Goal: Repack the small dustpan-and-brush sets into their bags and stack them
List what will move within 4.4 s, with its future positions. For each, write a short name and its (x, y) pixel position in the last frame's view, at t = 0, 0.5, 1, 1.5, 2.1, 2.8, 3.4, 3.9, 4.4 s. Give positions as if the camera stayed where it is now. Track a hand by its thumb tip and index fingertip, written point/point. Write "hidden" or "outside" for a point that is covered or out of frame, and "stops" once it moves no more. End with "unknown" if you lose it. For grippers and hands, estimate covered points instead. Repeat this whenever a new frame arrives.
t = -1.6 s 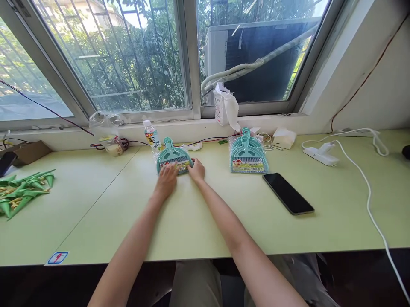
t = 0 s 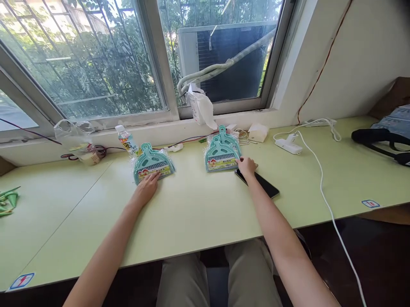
teal dustpan: (222, 153) (222, 155) (197, 167) (191, 166) (196, 164) (197, 170) (204, 166) (202, 166) (202, 161)
small teal hand brush: (222, 151) (222, 153) (196, 165) (191, 166) (195, 163) (196, 169) (204, 165) (201, 165) (201, 160)
yellow printed label card: (222, 162) (224, 164) (202, 175) (194, 176) (200, 172) (204, 174) (212, 169) stops
clear plastic bag: (222, 154) (223, 157) (197, 168) (191, 168) (194, 164) (183, 168) (155, 172) (117, 210) (105, 220)
left hand: (158, 182)/(163, 174) (161, 182)/(166, 169) (191, 166)/(190, 164) (183, 168)/(177, 161) (183, 168)/(185, 166) (162, 160)/(166, 159) (156, 163)/(156, 164) (107, 183)/(113, 183) (196, 169)/(194, 166)
right hand: (238, 159)/(238, 159) (239, 155)/(239, 153) (217, 161)/(215, 158) (201, 176)/(203, 179) (206, 168)/(211, 166) (207, 168)/(209, 160) (216, 163)/(217, 154) stops

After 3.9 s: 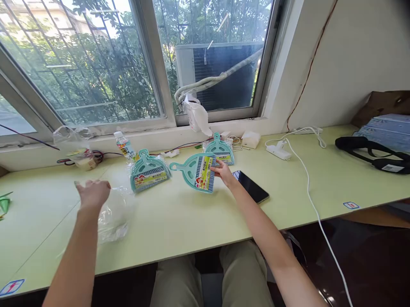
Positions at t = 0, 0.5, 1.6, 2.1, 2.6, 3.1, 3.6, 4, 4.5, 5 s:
teal dustpan: (197, 171) (196, 167) (189, 179) (176, 177) (180, 199) (180, 197) (199, 193) (205, 198) stops
small teal hand brush: (197, 171) (196, 166) (194, 171) (200, 173) (213, 194) (214, 195) (208, 193) (208, 199) stops
yellow printed label card: (204, 173) (201, 175) (209, 199) stops
clear plastic bag: (113, 215) (100, 225) stops
left hand: (104, 188)/(109, 188) (191, 174)/(189, 171) (186, 186)/(185, 174) (158, 171)/(164, 174) (173, 183)/(169, 192) (171, 184)/(169, 188) (188, 190)/(183, 199) (185, 186)/(185, 182) (186, 188)/(193, 184) (185, 189)/(189, 186)
right hand: (210, 168)/(211, 161) (208, 168)/(210, 163) (193, 177)/(193, 176) (202, 168)/(202, 171) (208, 185)/(214, 183) (208, 187)/(214, 184) (202, 183)/(206, 182) (200, 190)/(204, 188) (197, 190)/(201, 189) (196, 192)/(199, 190)

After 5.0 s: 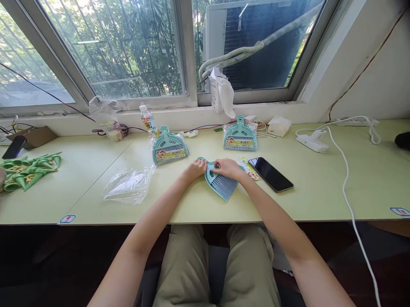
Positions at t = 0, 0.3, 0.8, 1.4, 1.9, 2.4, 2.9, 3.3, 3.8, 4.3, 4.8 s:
teal dustpan: (220, 179) (217, 174) (210, 160) (208, 159) (208, 161) (211, 161) (210, 159) (206, 153) (211, 152) (208, 159) (222, 145)
small teal hand brush: (222, 180) (217, 175) (210, 160) (208, 159) (209, 161) (210, 160) (210, 157) (205, 152) (210, 152) (208, 157) (222, 143)
yellow printed label card: (250, 171) (250, 171) (250, 171) (249, 172) (243, 173) (220, 168) (218, 165) (213, 158) (217, 156) (215, 159) (228, 149)
clear plastic bag: (128, 184) (128, 184) (128, 184) (128, 184) (128, 184) (128, 184) (128, 184) (128, 184) (128, 184) (131, 187) (178, 133)
left hand: (203, 166)/(206, 165) (201, 156)/(199, 144) (207, 159)/(203, 154) (203, 158)/(200, 154) (204, 159)/(201, 155) (207, 159)/(205, 155) (211, 167)/(206, 153) (207, 161)/(202, 150) (129, 188)/(129, 175) (116, 196)/(119, 198) (166, 144)/(169, 141)
right hand: (213, 170)/(216, 169) (213, 162)/(218, 162) (237, 151)/(232, 148) (240, 161)/(239, 157) (239, 160)/(239, 160) (226, 152)/(228, 152) (226, 148)/(229, 147) (215, 157)/(216, 155) (217, 157)/(220, 155) (216, 161)/(218, 158) (228, 150)/(232, 149)

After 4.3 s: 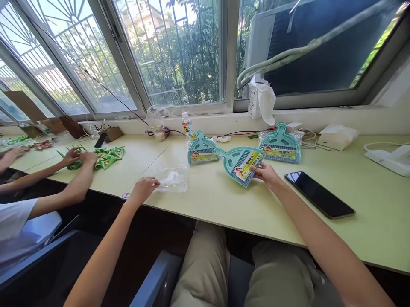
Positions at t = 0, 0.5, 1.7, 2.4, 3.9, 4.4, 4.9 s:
teal dustpan: (241, 164) (258, 152) (248, 160) (247, 159) (247, 154) (246, 156) (250, 150)
small teal hand brush: (240, 162) (257, 150) (247, 158) (247, 157) (246, 152) (246, 154) (249, 148)
yellow printed label card: (248, 165) (264, 156) (255, 163) (254, 161) (254, 158) (255, 160) (259, 154)
clear plastic bag: (170, 179) (215, 137) (230, 145) (233, 144) (242, 143) (241, 145) (245, 143)
left hand: (160, 184)/(161, 186) (204, 146)/(206, 144) (226, 161)/(236, 156) (224, 161)/(228, 165) (232, 151)/(237, 152) (238, 156)/(244, 158) (242, 158)/(248, 157)
right hand: (248, 167)/(251, 165) (263, 158)/(268, 157) (255, 162)/(259, 159) (257, 161)/(261, 159) (256, 159)/(258, 156) (258, 160)/(261, 156) (260, 157)/(266, 153)

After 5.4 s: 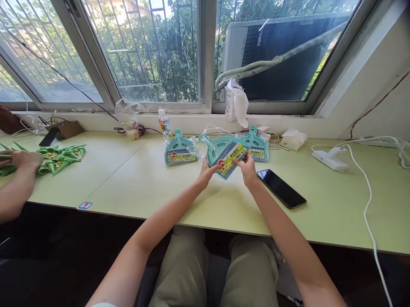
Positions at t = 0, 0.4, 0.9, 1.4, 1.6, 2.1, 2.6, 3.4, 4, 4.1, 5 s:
teal dustpan: (224, 153) (227, 155) (224, 156) (222, 153) (222, 152) (222, 152) (225, 157) (212, 170) (212, 171) (212, 171) (216, 164)
small teal hand brush: (224, 152) (225, 152) (223, 153) (221, 151) (221, 151) (222, 150) (225, 155) (212, 169) (211, 169) (211, 169) (216, 162)
yellow printed label card: (231, 159) (230, 158) (229, 160) (227, 155) (228, 156) (229, 158) (232, 162) (219, 173) (218, 175) (218, 175) (223, 167)
clear plastic bag: (219, 147) (222, 146) (221, 146) (218, 145) (218, 144) (219, 145) (220, 151) (202, 169) (205, 170) (205, 170) (214, 161)
left hand: (222, 165)/(214, 153) (222, 166)/(210, 150) (221, 167)/(206, 151) stops
right hand: (232, 158)/(239, 152) (240, 154)/(250, 148) (237, 157)/(245, 155) (233, 156)/(235, 152) (233, 156)/(235, 151) (235, 157)/(238, 153) (235, 157)/(238, 156) (219, 167)/(220, 163) (220, 166)/(221, 163) (220, 165)/(221, 163) (226, 162)/(228, 160)

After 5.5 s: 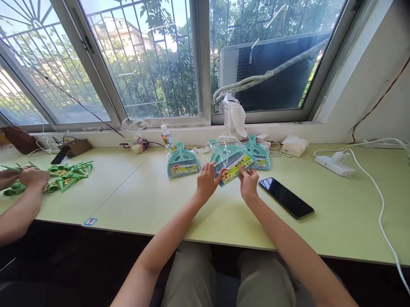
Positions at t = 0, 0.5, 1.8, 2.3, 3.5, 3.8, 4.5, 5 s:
teal dustpan: (229, 162) (234, 158) (226, 159) (226, 157) (229, 158) (219, 158) (218, 167) (224, 169)
small teal hand brush: (228, 159) (233, 156) (226, 157) (225, 156) (229, 156) (218, 157) (218, 165) (224, 167)
yellow printed label card: (234, 168) (239, 166) (233, 168) (231, 166) (234, 165) (223, 163) (220, 169) (226, 173)
clear plastic bag: (228, 159) (234, 157) (227, 159) (226, 159) (230, 159) (220, 161) (220, 168) (225, 170)
left hand: (220, 173)/(218, 165) (219, 170)/(214, 167) (223, 171)/(218, 166) (223, 170)/(216, 164) (228, 174)/(226, 169) (214, 171)/(212, 166) (209, 173)/(212, 171) (216, 181)/(217, 179)

